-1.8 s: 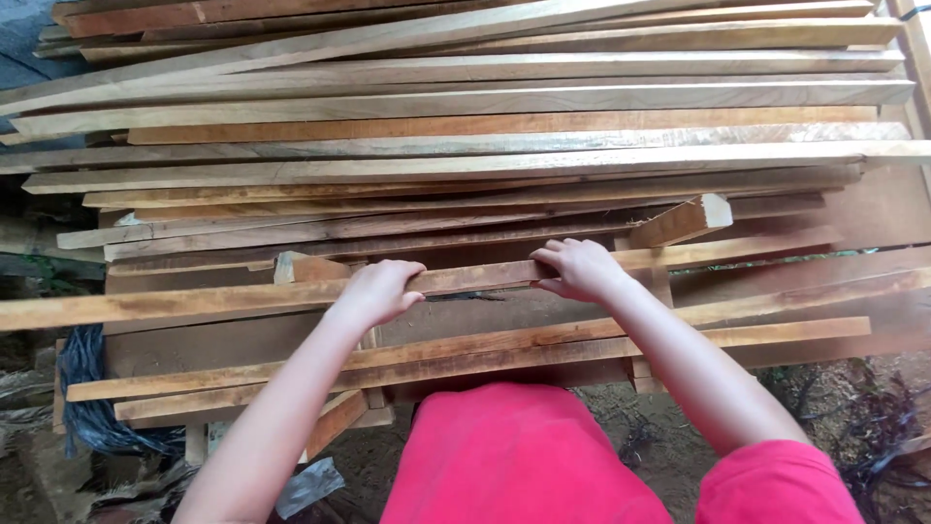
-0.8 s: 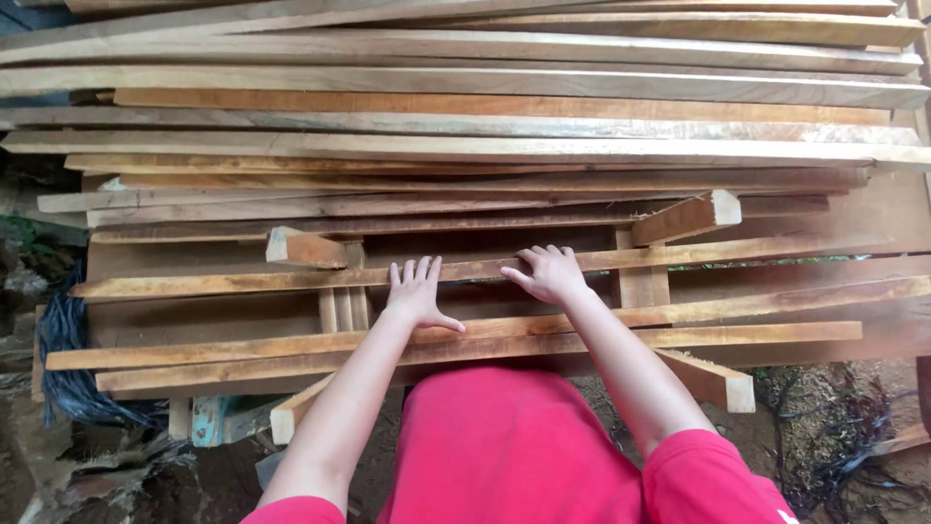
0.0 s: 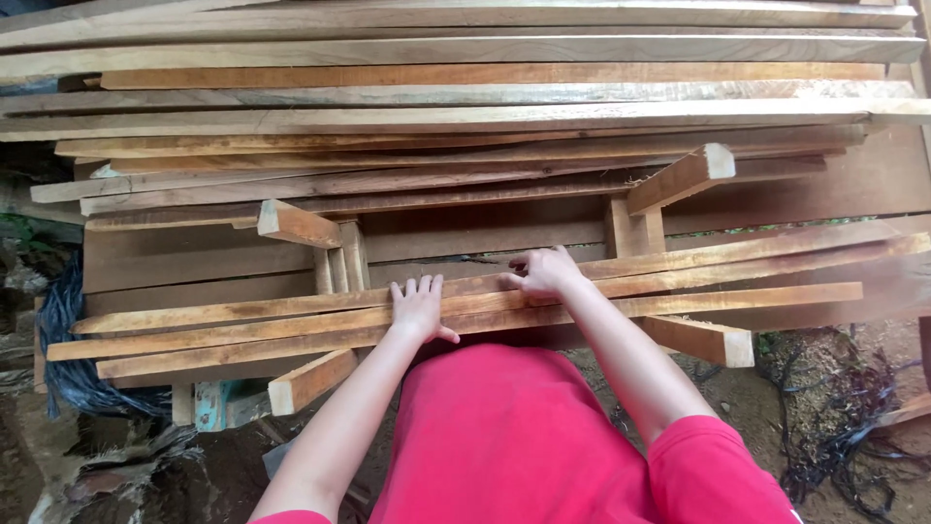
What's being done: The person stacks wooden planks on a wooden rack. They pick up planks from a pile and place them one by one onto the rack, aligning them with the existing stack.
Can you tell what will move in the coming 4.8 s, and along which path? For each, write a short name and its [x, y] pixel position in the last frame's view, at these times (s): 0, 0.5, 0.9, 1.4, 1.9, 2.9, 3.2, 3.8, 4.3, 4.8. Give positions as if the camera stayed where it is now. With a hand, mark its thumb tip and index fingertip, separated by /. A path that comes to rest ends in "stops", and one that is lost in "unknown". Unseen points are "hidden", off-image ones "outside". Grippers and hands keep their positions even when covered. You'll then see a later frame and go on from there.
tapered brown wooden plank: [487, 285] [476, 259] [481, 262] [485, 280] [487, 284] [491, 278] [482, 287] [483, 290] [480, 339] [483, 334]
left hand: [454, 341]/[438, 276] [458, 344]/[438, 266] [458, 342]/[438, 268] [458, 344]/[442, 274] [461, 342]/[448, 290] [464, 321]/[443, 266] [461, 318]/[440, 281] [456, 303]/[441, 284] [454, 361]/[448, 335] [440, 355]/[448, 322]
right hand: [504, 279]/[513, 269] [506, 271]/[512, 251] [488, 264]/[500, 254] [487, 284]/[502, 275] [492, 297]/[508, 282] [496, 290]/[503, 267] [490, 291]/[501, 276] [498, 307]/[505, 274] [517, 353]/[511, 326] [522, 349]/[514, 321]

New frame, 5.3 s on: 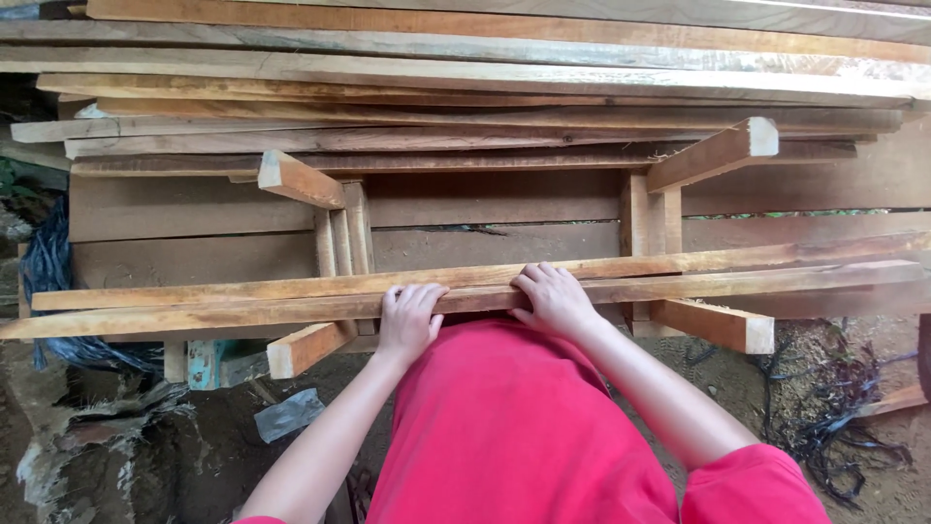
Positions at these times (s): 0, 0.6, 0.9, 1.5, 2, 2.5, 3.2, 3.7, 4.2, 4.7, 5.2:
tapered brown wooden plank: [477, 298] [487, 299] [493, 298] [488, 296] [486, 294] [482, 289] [497, 299] stops
pale wide wooden plank: [509, 7] [509, 7] [509, 7] [509, 7] [509, 7] [509, 7] [509, 7] [509, 7] [509, 7] [460, 10] [478, 44]
left hand: [442, 316]/[448, 287] [441, 314]/[436, 288] [438, 315]/[442, 290] [442, 314]/[443, 289] [445, 312]/[445, 287] [447, 307]/[443, 278] [459, 206]/[452, 185] [427, 116]/[416, 79] [427, 75]/[415, 51] [448, 58]/[411, 14] [419, 24]/[405, 19]
right hand: [517, 316]/[519, 285] [527, 312]/[531, 286] [535, 310]/[531, 283] [540, 308]/[533, 282] [509, 294]/[516, 260] [495, 265]/[522, 268] [526, 166]/[535, 149] [535, 113]/[551, 76] [534, 59]/[555, 31] [520, 52]/[556, 11] outside

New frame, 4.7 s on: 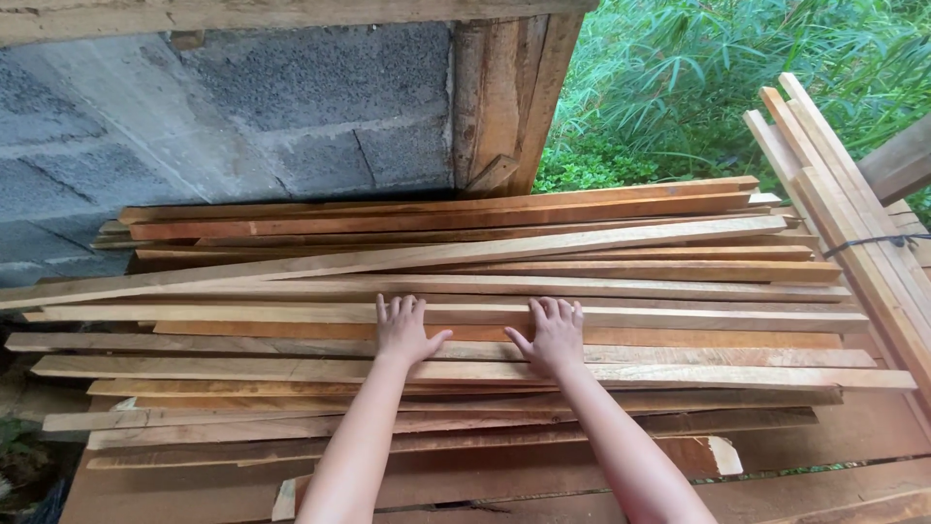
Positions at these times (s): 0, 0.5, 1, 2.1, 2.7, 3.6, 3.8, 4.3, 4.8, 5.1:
orange-brown wooden plank: [582, 269] [582, 269] [514, 285] [481, 321] [470, 374] outside [493, 523] [490, 494] outside outside
left hand: [450, 336]/[421, 304] [427, 313]/[416, 309] [438, 316]/[418, 277] [439, 331]/[430, 301] [423, 372]/[395, 348] [454, 513]/[454, 483] [457, 498]/[456, 468] [463, 493]/[460, 466] outside/[463, 515] outside
right hand: [507, 332]/[531, 301] [519, 299]/[543, 266] [502, 302]/[538, 270] [539, 327]/[560, 319] [536, 363]/[552, 339] [524, 504]/[539, 472] [516, 493]/[529, 460] [511, 492]/[514, 462] outside/[518, 512] outside/[519, 520]

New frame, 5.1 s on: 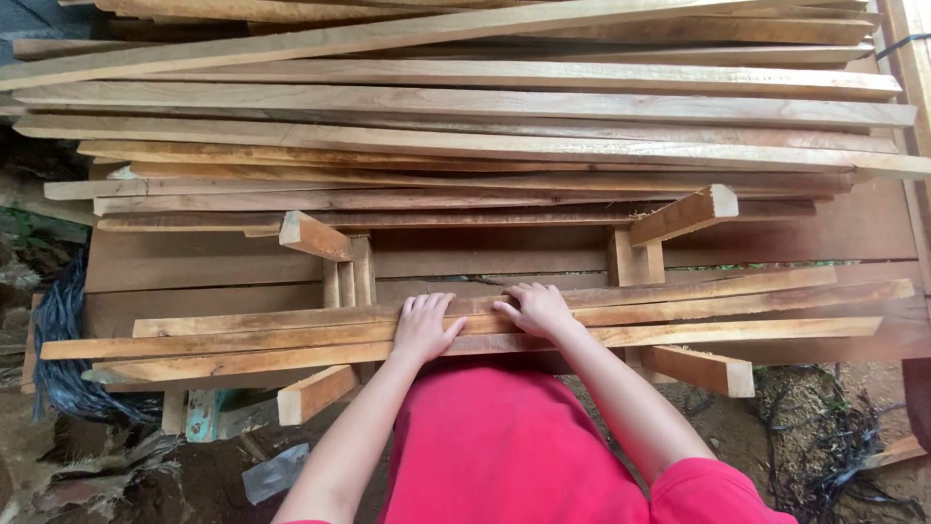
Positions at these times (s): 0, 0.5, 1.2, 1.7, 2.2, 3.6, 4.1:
orange-brown wooden plank: [484, 306] [485, 305] [486, 284] [487, 284] [487, 302] stops
right hand: [499, 304]/[505, 294] [484, 313]/[508, 305] [497, 298]/[501, 276] [487, 288]/[497, 274] [487, 303]/[499, 296] [479, 314]/[501, 303] [475, 312]/[506, 304]

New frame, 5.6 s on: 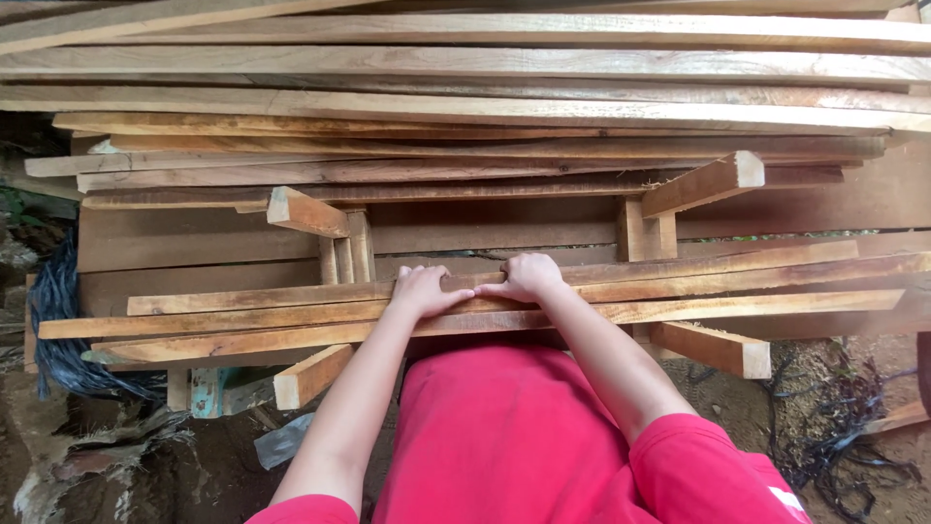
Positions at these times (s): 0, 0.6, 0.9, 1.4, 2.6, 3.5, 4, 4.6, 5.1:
pointed golden wooden plank: [436, 131] [436, 131] [436, 131] [436, 131] [482, 124] [487, 109] [486, 206] [483, 225] [486, 233]
long whitish wooden plank: [480, 109] [480, 109] [480, 109] [486, 116] [482, 40] stops
left hand: [468, 291]/[447, 280] [471, 301]/[449, 294] [463, 292]/[444, 284] [406, 142]/[392, 99] [421, 159]/[415, 126] [404, 126]/[392, 117] [411, 236]/[408, 211] [418, 254]/[417, 223] [433, 257]/[432, 231]
right hand: [479, 292]/[508, 281] [481, 298]/[508, 291] [484, 267]/[501, 260] [549, 141]/[562, 108] [545, 155]/[550, 123] [565, 138]/[577, 110] [567, 235]/[565, 195] [552, 248]/[550, 214] [540, 250]/[537, 224]

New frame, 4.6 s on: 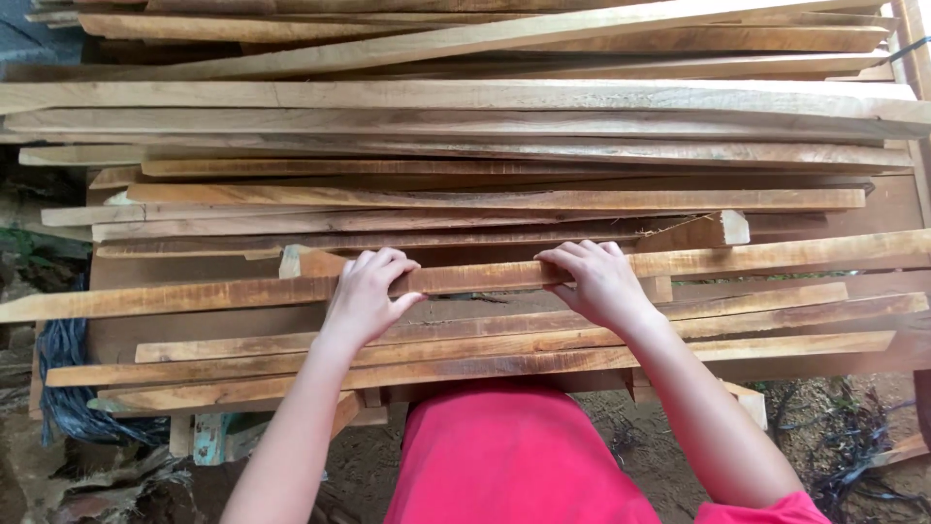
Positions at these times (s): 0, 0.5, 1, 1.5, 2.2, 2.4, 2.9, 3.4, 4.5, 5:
pointed golden wooden plank: [480, 277] [483, 277] [481, 284] [481, 309] [485, 311] [486, 311] [486, 303] [487, 302] [485, 307] [487, 310]
left hand: [417, 300]/[415, 269] [432, 298]/[430, 272] [446, 296]/[436, 278] [441, 316]/[436, 299] [452, 322]/[438, 301] [454, 322]/[437, 296] [455, 321]/[438, 293] [456, 318]/[437, 289] [456, 323]/[439, 297] [461, 329]/[437, 297]
right hand: [548, 291]/[545, 258] [537, 289]/[533, 263] [509, 286]/[515, 275] [511, 301]/[521, 300] [502, 314]/[516, 304] [502, 316]/[518, 304] [503, 310]/[513, 287] [497, 303]/[511, 288] [492, 311]/[502, 294] [482, 319]/[509, 306]

